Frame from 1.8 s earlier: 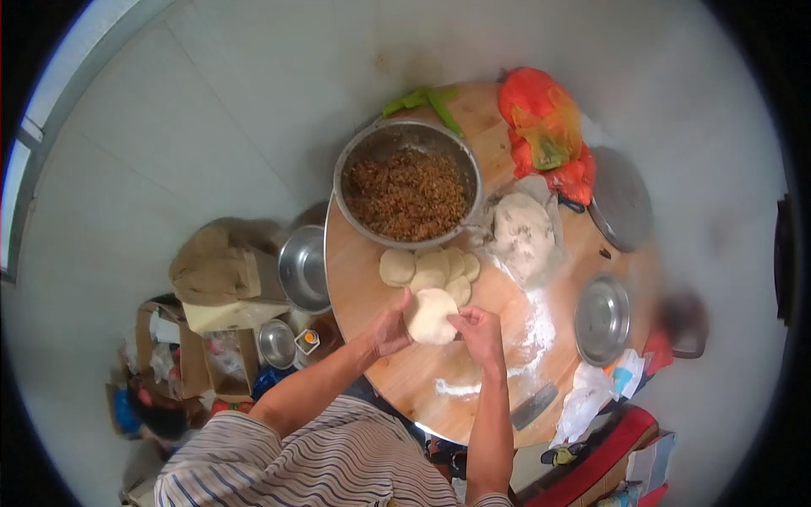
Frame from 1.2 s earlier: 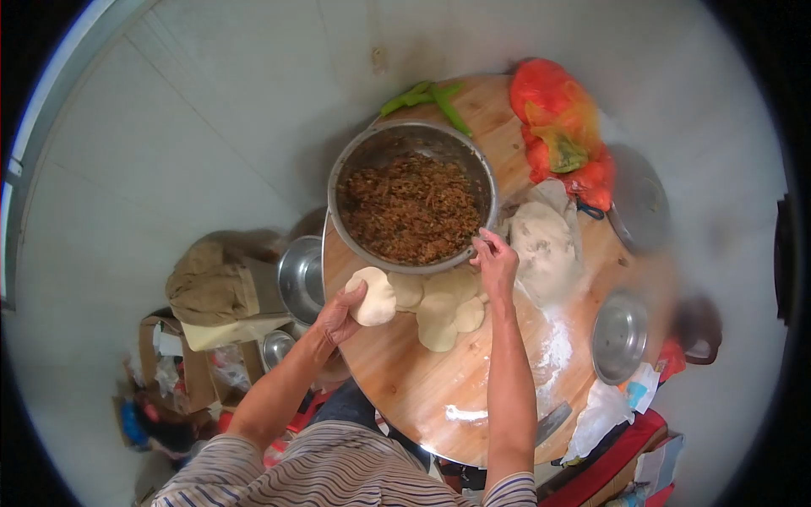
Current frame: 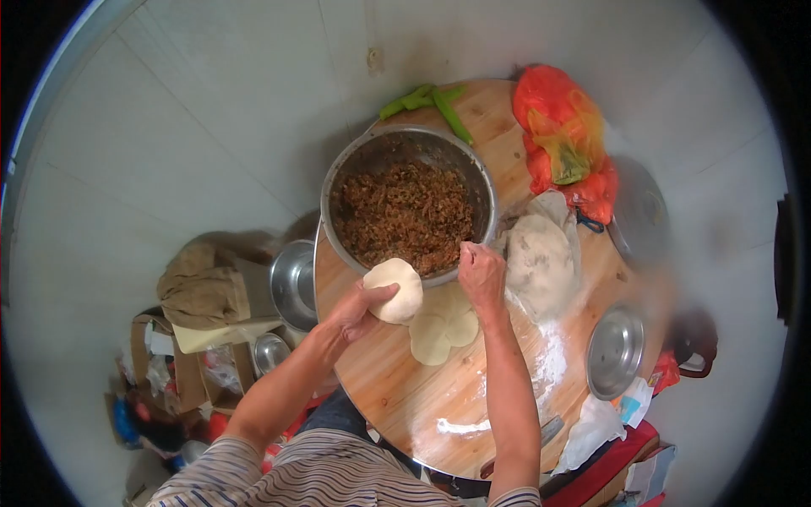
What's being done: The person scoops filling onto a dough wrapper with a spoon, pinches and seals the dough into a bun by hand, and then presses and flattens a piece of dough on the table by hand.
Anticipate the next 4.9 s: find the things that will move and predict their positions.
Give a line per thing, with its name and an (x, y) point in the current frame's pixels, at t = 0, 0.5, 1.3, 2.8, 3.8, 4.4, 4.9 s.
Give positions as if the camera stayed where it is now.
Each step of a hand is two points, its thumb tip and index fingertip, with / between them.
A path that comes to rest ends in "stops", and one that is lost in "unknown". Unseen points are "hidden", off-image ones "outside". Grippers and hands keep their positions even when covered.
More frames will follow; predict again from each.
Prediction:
round dough wrapper (bun): (394, 290) (391, 275) (414, 257) (395, 261) (390, 259) (389, 258) (412, 262)
left hand: (399, 287)/(404, 271) (393, 281)/(396, 259) (414, 269)/(417, 237) (388, 247)/(396, 241) (382, 247)/(390, 240) (382, 246)/(387, 239) (388, 236)/(416, 236)
right hand: (468, 246)/(466, 249) (475, 251)/(467, 257) (493, 261)/(478, 256) (475, 248)/(473, 251) (481, 248)/(470, 253) (493, 251)/(481, 254) (490, 271)/(474, 265)

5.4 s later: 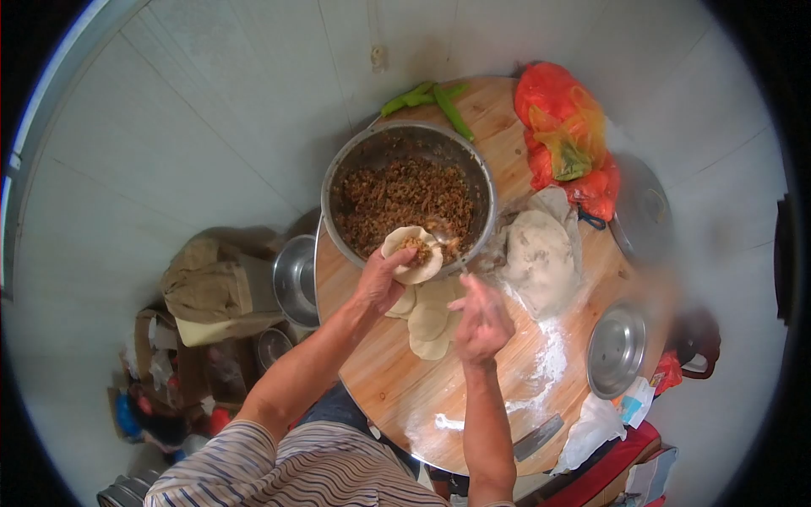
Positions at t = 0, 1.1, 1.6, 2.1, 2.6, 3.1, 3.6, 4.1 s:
round dough wrapper (bun): (412, 255) (393, 252) (394, 253) (387, 252) (393, 250) (392, 249) (391, 249) (405, 245)
metal spoon: (455, 257) (458, 244) (469, 239) (462, 251) (477, 247) (469, 241) (464, 250) (461, 250)
left hand: (413, 249)/(415, 234) (393, 248)/(394, 234) (397, 252)/(396, 234) (390, 253)/(390, 234) (397, 253)/(396, 233) (396, 253)/(395, 233) (396, 254)/(394, 232) (413, 256)/(413, 226)
right hand: (473, 291)/(474, 273) (470, 241)/(460, 250) (487, 244)/(476, 243) (469, 246)/(460, 249) (500, 252)/(487, 253) (465, 239)/(462, 244) (487, 249)/(474, 254) (489, 261)/(476, 257)

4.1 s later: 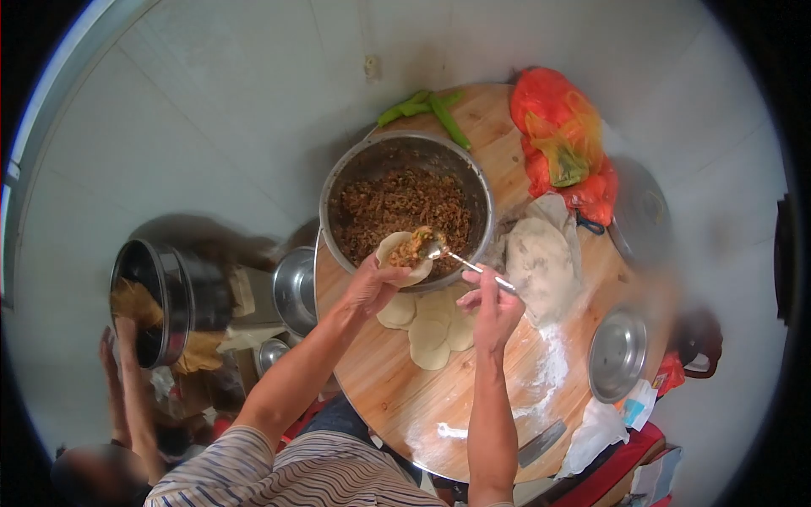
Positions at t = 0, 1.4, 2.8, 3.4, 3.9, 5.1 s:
round dough wrapper (bun): (404, 257) (451, 315) (510, 468) (493, 465) (489, 467) (492, 473)
metal spoon: (460, 261) (477, 256) stops
left hand: (412, 268)/(411, 238) (453, 312)/(459, 290) (515, 462)/(522, 453) (504, 459)/(509, 450) (501, 474)/(504, 456) (499, 484)/(506, 460)
right hand: (488, 272)/(474, 268) (474, 329)/(472, 313) (528, 467)/(524, 458) (518, 466)/(513, 457) (509, 472)/(507, 465) (510, 479)/(514, 473)

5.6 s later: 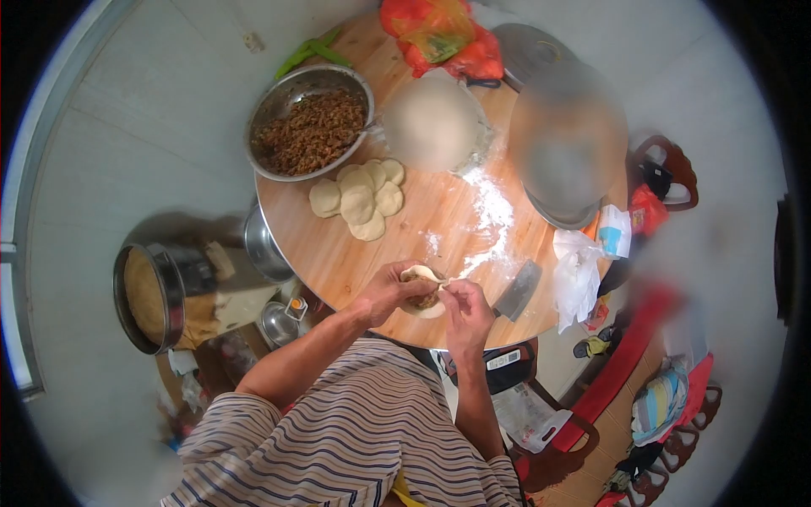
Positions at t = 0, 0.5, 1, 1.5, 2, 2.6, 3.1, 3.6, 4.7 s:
left hand: (432, 284)/(436, 281) (439, 301)/(442, 271) (431, 285)/(436, 275) (425, 279)/(433, 273) (424, 288)/(432, 285) (424, 282)/(433, 280) (430, 298)/(434, 277) (428, 301)/(433, 277) (422, 292)/(429, 279)

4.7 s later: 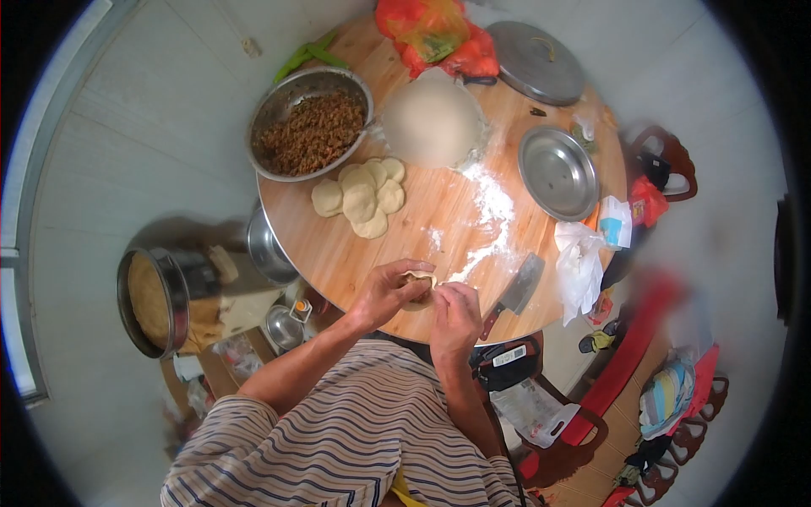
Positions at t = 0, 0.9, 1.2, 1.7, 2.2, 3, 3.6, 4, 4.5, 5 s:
left hand: (426, 283)/(433, 270) (421, 279)/(430, 267) (420, 283)/(430, 273) (422, 280)/(432, 270) (420, 284)/(431, 275) (423, 282)/(438, 271) (426, 284)/(436, 271) (424, 283)/(438, 274) (429, 280)/(433, 257) (402, 271)/(433, 273)

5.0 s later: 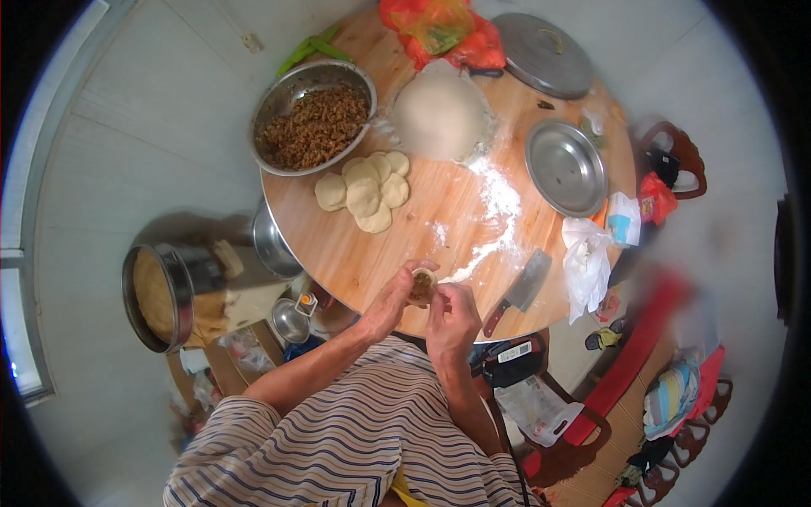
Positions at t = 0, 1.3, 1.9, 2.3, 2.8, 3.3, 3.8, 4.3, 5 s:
left hand: (402, 269)/(435, 270) (417, 277)/(429, 264) (422, 280)/(432, 270) (405, 266)/(435, 260) (395, 267)/(433, 265) (395, 270)/(432, 272) (383, 263)/(428, 264) (384, 268)/(428, 271) (388, 273)/(423, 268)
right hand: (437, 292)/(440, 287) (432, 289)/(436, 284) (431, 292)/(435, 270) (439, 285)/(442, 281) (435, 288)/(438, 282) (434, 292)/(438, 281) (431, 287)/(435, 284) stops

